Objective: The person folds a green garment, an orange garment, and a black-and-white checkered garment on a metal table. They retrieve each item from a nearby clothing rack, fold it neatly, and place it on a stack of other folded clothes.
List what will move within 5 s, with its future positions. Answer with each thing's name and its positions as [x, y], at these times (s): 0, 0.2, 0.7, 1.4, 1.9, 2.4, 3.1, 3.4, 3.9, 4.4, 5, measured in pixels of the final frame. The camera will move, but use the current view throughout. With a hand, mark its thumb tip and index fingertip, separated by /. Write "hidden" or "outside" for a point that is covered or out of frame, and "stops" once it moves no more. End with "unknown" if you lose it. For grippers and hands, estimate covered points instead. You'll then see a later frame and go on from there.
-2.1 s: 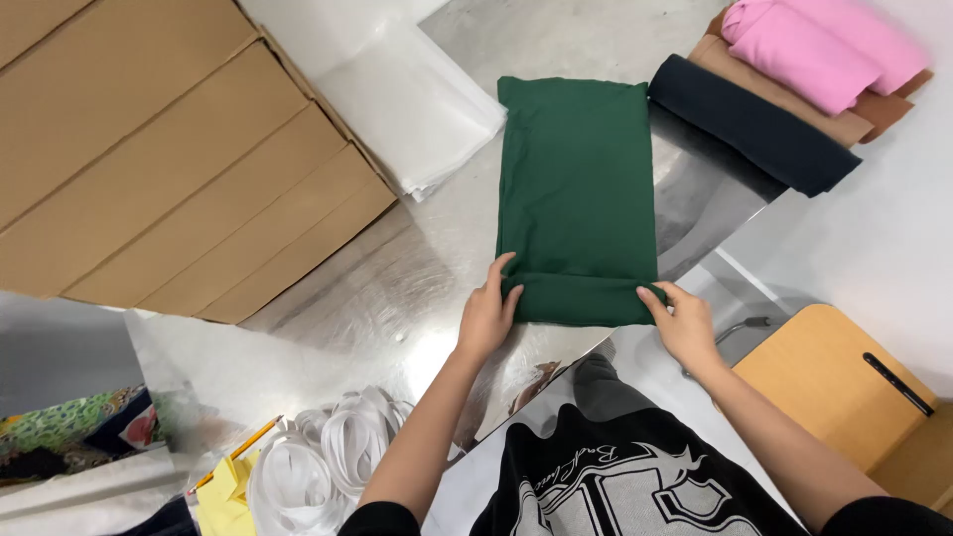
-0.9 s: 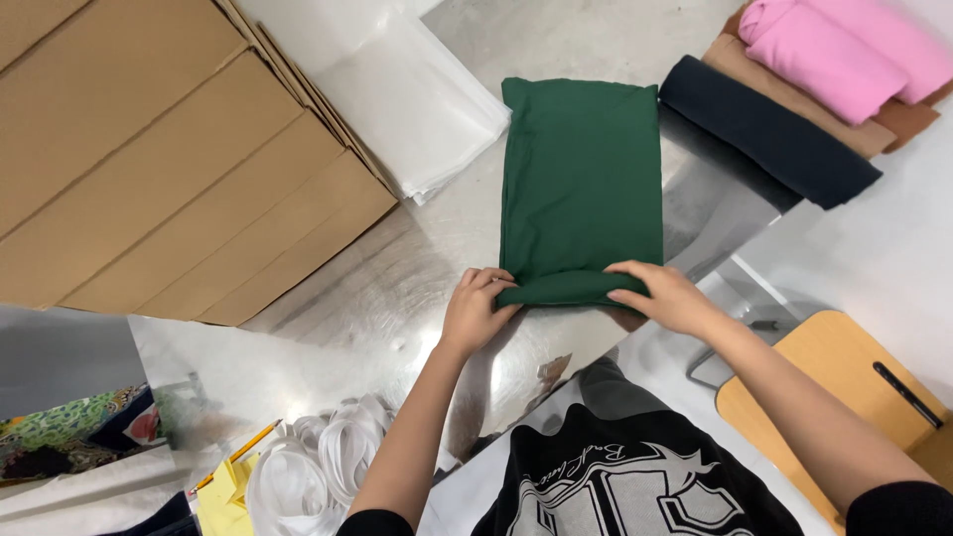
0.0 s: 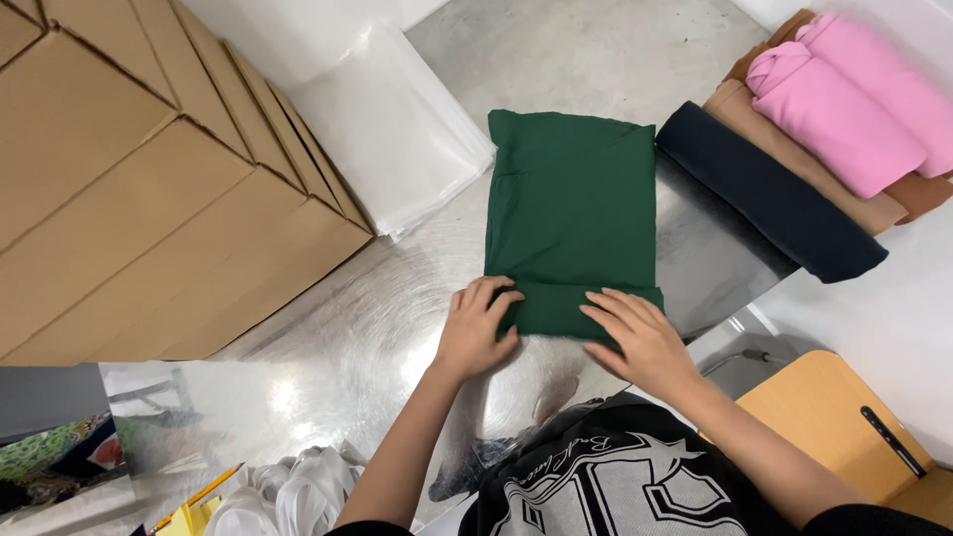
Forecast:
dark green garment: [573, 223] [573, 225] [569, 273] [566, 272] [575, 275] [577, 262] [574, 256] [568, 248] [597, 246] [663, 260] [930, 71]
left hand: [512, 331]/[520, 301] [493, 330]/[519, 301] [506, 353]/[503, 334] [506, 360]/[527, 324] [504, 313]/[490, 283] [501, 315]/[522, 277] [504, 280]/[515, 267] [498, 280]/[494, 262] [595, 217]/[564, 240] [658, 216]/[630, 203] outside
right hand: [586, 343]/[582, 309] [608, 338]/[584, 300] [635, 353]/[617, 317] [610, 355]/[605, 318] [636, 307]/[640, 288] [630, 329]/[610, 287] [613, 306]/[598, 268] [608, 279]/[599, 243] [613, 260]/[601, 248] [671, 300]/[657, 294] outside

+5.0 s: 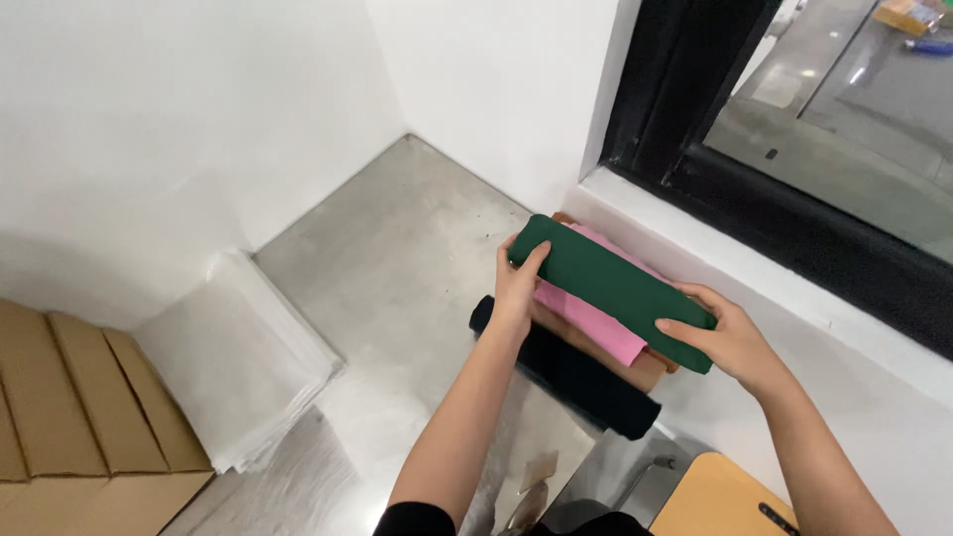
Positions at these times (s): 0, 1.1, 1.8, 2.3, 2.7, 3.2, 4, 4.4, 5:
left hand: [544, 243]/[526, 236] outside unknown
right hand: [660, 322]/[663, 289] outside unknown

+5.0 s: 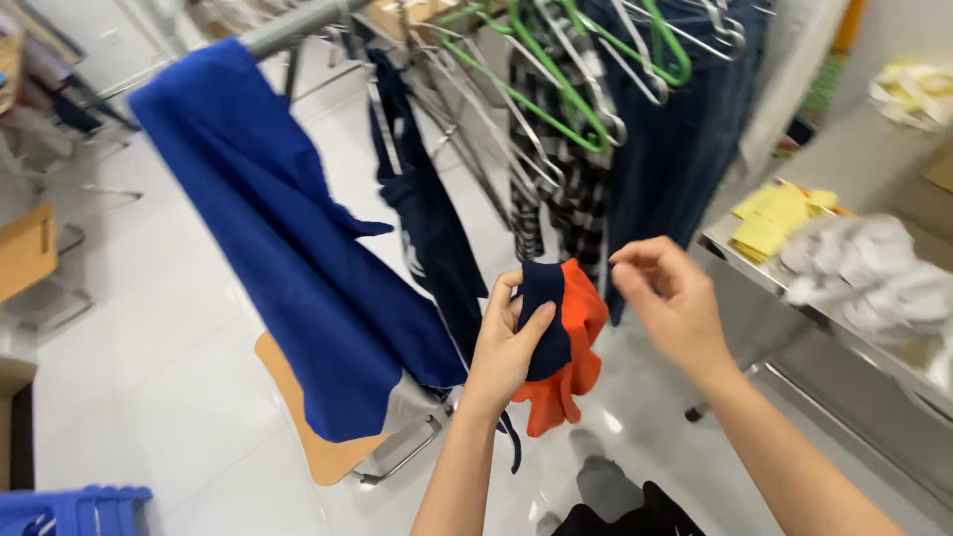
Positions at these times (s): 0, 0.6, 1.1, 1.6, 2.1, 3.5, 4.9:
orange polo shirt with navy collar: [561, 342] [717, 452] outside outside outside outside outside
left hand: [548, 308]/[542, 284] [820, 430]/[842, 380] outside outside outside outside outside
right hand: [620, 268]/[616, 254] [898, 447]/[890, 442] outside outside outside outside outside

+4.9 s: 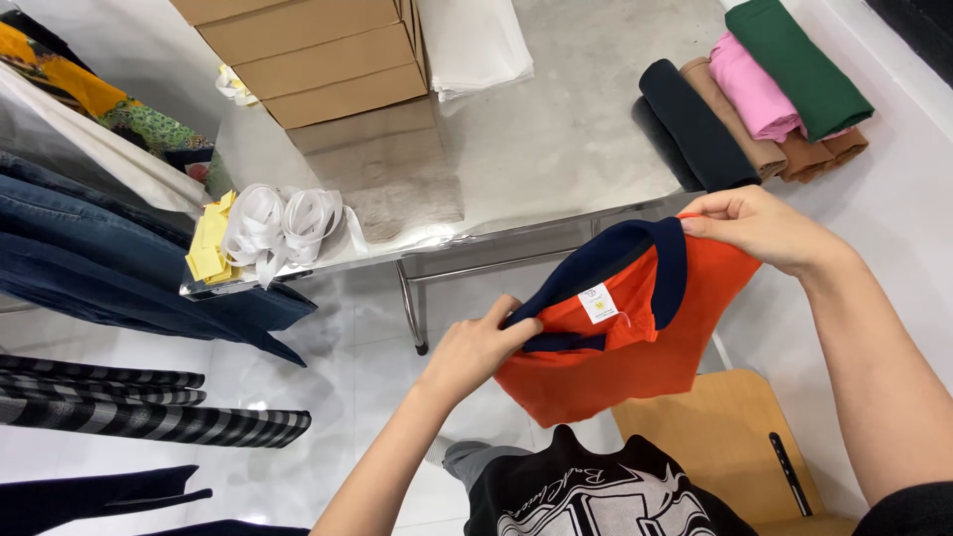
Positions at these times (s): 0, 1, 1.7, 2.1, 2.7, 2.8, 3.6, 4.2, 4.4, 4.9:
orange polo shirt with navy collar: [625, 328] [550, 319] [539, 343] [538, 333] [553, 322] [561, 323] [582, 279] [586, 286] [585, 280] [591, 277]
left hand: [502, 340]/[527, 333] [494, 276]/[518, 268] [530, 303]/[541, 281] [530, 296]/[562, 267] [526, 286]/[537, 240] [535, 284]/[537, 241] [557, 331]/[546, 311] [456, 295]/[454, 298] [466, 294]/[469, 297] [478, 322]/[487, 317]
right hand: [679, 223]/[665, 239] [603, 239]/[595, 249] [537, 324]/[524, 302] [556, 297]/[557, 261] [566, 281]/[567, 261] [572, 278]/[573, 259] [596, 217]/[614, 207] [659, 230]/[687, 224] [678, 214]/[704, 210] [658, 203]/[681, 196]

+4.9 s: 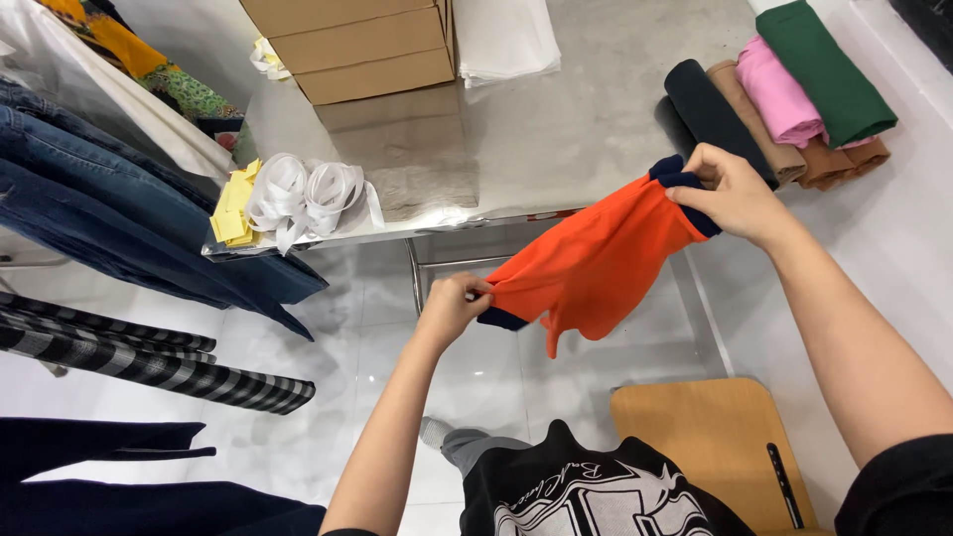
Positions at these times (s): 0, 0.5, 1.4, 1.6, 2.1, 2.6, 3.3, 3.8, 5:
orange polo shirt with navy collar: [599, 261] [573, 316] [574, 237] [597, 184] [660, 32] outside [584, 18] [547, 99] [526, 138]
left hand: [485, 299]/[494, 295] [440, 280]/[440, 274] [482, 289]/[501, 289] [478, 242]/[502, 235] [486, 6]/[507, 14] outside [497, 3]/[496, 27] [451, 119]/[451, 129] [441, 126]/[440, 137]
right hand: [670, 192]/[693, 185] [621, 268]/[623, 252] [675, 157]/[688, 127] [685, 99]/[698, 71] outside outside [553, 67]/[553, 54] [481, 176]/[478, 162] [423, 170]/[429, 160]

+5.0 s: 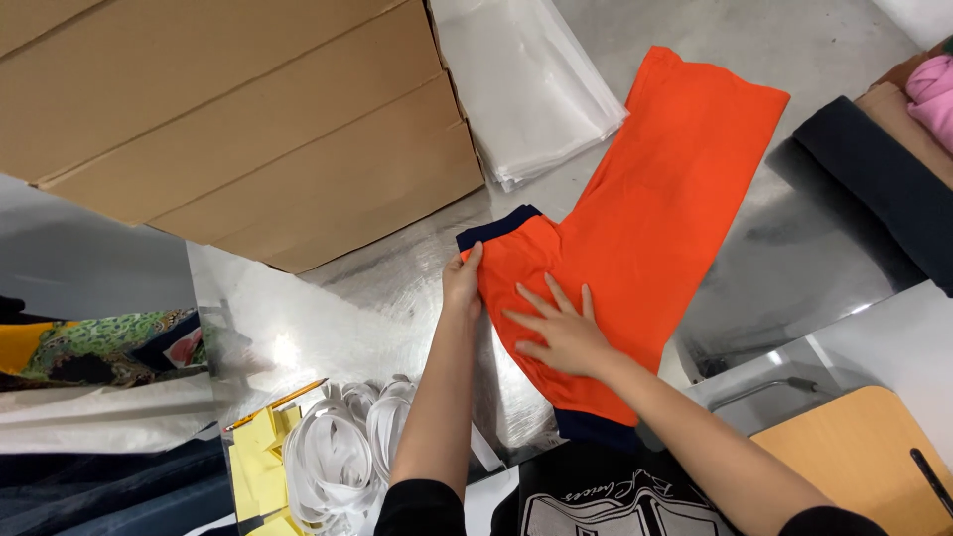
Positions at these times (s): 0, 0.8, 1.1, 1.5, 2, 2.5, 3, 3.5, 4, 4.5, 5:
orange polo shirt with navy collar: [633, 246] [639, 239] [653, 217] [649, 207] [653, 210] [654, 217] [646, 241] [654, 237] [666, 213] [665, 215] [675, 208]
left hand: [484, 238]/[483, 248] [613, 269]/[609, 248] [637, 258]/[607, 223] [631, 260]/[603, 226] [634, 265]/[601, 226] [551, 281]/[531, 254] [528, 285]/[528, 280] [512, 340]/[541, 329] [553, 310]/[539, 309] [564, 279]/[551, 259] [573, 313]/[596, 292]
right hand: [515, 345]/[506, 314] [734, 245]/[741, 223] [769, 163]/[767, 167] [737, 96]/[739, 95] [723, 86]/[733, 59] [629, 298]/[617, 280] [663, 369]/[634, 329] [630, 392]/[607, 368] [679, 333]/[664, 353] [682, 324]/[710, 325] [639, 350]/[650, 309]

